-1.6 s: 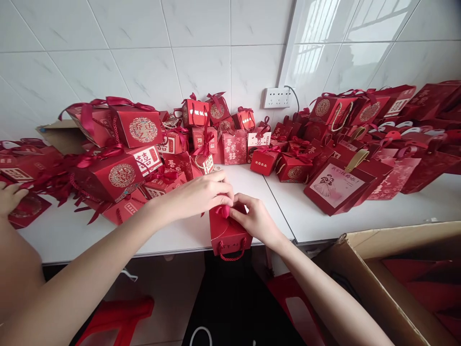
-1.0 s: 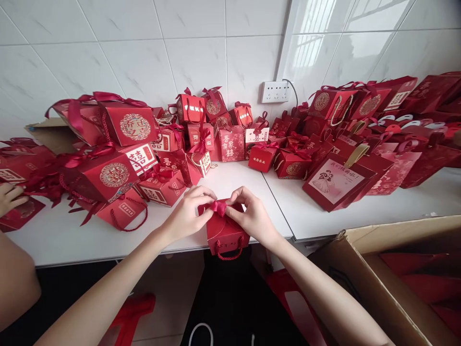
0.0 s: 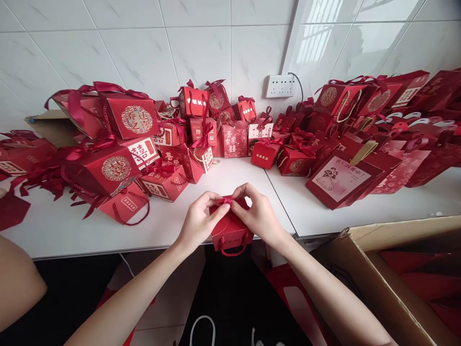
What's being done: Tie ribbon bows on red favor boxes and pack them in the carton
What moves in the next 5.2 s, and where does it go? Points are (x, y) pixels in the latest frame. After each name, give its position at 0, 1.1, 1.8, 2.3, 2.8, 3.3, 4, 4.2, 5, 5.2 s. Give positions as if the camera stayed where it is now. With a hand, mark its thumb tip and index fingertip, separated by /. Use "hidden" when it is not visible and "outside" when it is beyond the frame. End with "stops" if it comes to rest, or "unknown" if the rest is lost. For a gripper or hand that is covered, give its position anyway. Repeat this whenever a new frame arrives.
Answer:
red favor box with ribbon and rope handles: (231, 227) (231, 224) (233, 220) (234, 222) (233, 221) (236, 225) (243, 234) (243, 234) (244, 227) (243, 227)
left hand: (229, 204)/(224, 204) (225, 197)/(222, 202) (213, 210)/(210, 218) (221, 209)/(215, 223) (219, 215)/(218, 223) (212, 216)/(210, 227) (231, 217)/(234, 216) (231, 216)/(235, 214) (234, 215)/(239, 216) (234, 215)/(239, 215)
right hand: (232, 201)/(234, 201) (234, 207)/(230, 212) (254, 204)/(248, 210) (246, 201)/(266, 223) (241, 204)/(253, 217) (248, 208)/(259, 220) (219, 201)/(217, 203) (221, 198)/(221, 200) (260, 195)/(262, 213) (258, 196)/(263, 208)

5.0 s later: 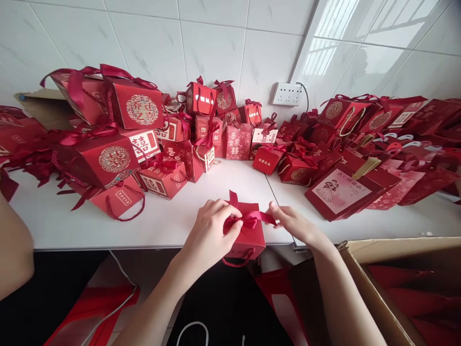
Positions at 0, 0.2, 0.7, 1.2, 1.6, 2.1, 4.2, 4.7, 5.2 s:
left hand: (237, 219)/(241, 221) (237, 219)/(241, 219) (237, 220)/(247, 209) (224, 214)/(213, 229) (219, 212)/(209, 230) (210, 212)/(215, 229) (223, 219)/(229, 216) (227, 225)/(237, 222) (214, 210)/(207, 232)
right hand: (264, 201)/(263, 218) (263, 202)/(265, 214) (258, 191)/(261, 199) (248, 219)/(259, 228) (257, 215)/(266, 225) (269, 212)/(269, 223) unknown

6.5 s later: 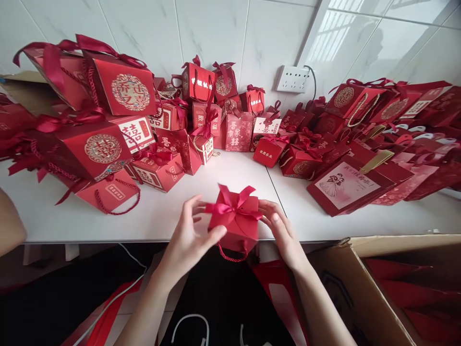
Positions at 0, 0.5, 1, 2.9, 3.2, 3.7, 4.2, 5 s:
red favor box with ribbon and rope handles: (234, 220) (222, 216) (226, 214) (223, 232) (225, 219) stops
left hand: (218, 223)/(200, 198) (204, 199)/(209, 195) (221, 201)/(220, 202) (232, 212)/(226, 200) (213, 188)/(199, 204) (213, 195)/(200, 210) (209, 195)/(204, 211) (211, 200)/(203, 202)
right hand: (274, 211)/(257, 209) (260, 221)/(257, 242) (206, 237)/(203, 253) unknown

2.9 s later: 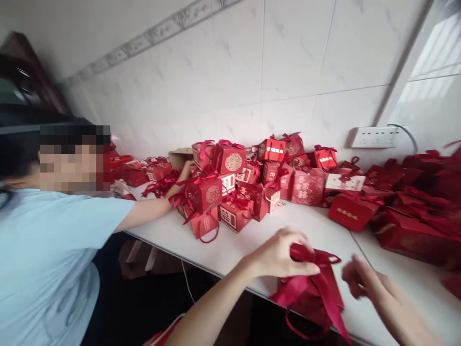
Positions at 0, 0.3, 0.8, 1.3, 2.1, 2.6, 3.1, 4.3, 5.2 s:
red favor box with ribbon and rope handles: (308, 288) (307, 275) (311, 274) (310, 271) (311, 274) (313, 276) (312, 278) (344, 294) (353, 300)
left hand: (317, 269)/(309, 253) (293, 237)/(278, 249) (291, 243)/(279, 255) (287, 243)/(282, 258) (293, 248)/(282, 249) (295, 246)/(284, 256) (295, 247)/(284, 255) outside outside

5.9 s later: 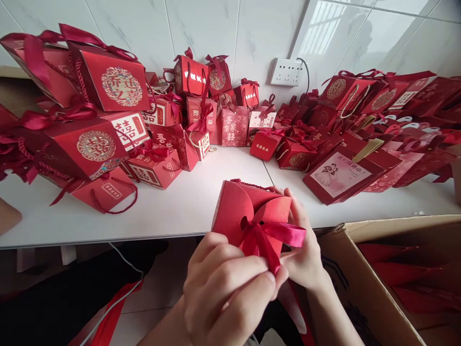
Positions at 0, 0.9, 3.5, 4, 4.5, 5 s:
red favor box with ribbon and rope handles: (250, 224) (328, 203) hidden hidden hidden hidden
red favor box with gold emblem and ribbon: (82, 148) (82, 148) (82, 148) (82, 148) (153, 100) (277, 184)
left hand: (273, 262)/(272, 280) (263, 212)/(260, 193) (256, 230)/(268, 210) (262, 220)/(265, 214) unknown
right hand: (253, 263)/(292, 193) (360, 243)/(361, 195) unknown

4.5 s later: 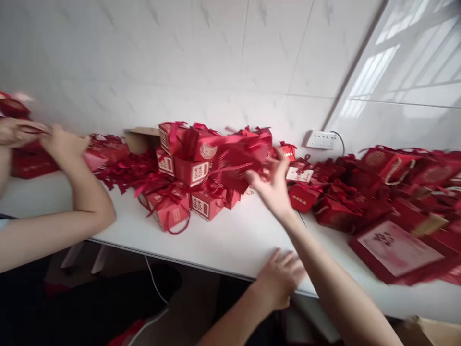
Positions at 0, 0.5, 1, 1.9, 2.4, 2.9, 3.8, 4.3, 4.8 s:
red favor box with gold emblem and ribbon: (241, 163) (321, 242) (267, 225) (276, 241) (280, 244) (283, 244) (288, 250) (315, 253) (289, 248)
right hand: (246, 176)/(272, 149) (325, 252)/(347, 237) (267, 237)/(283, 215) (354, 269)/(341, 267) unknown

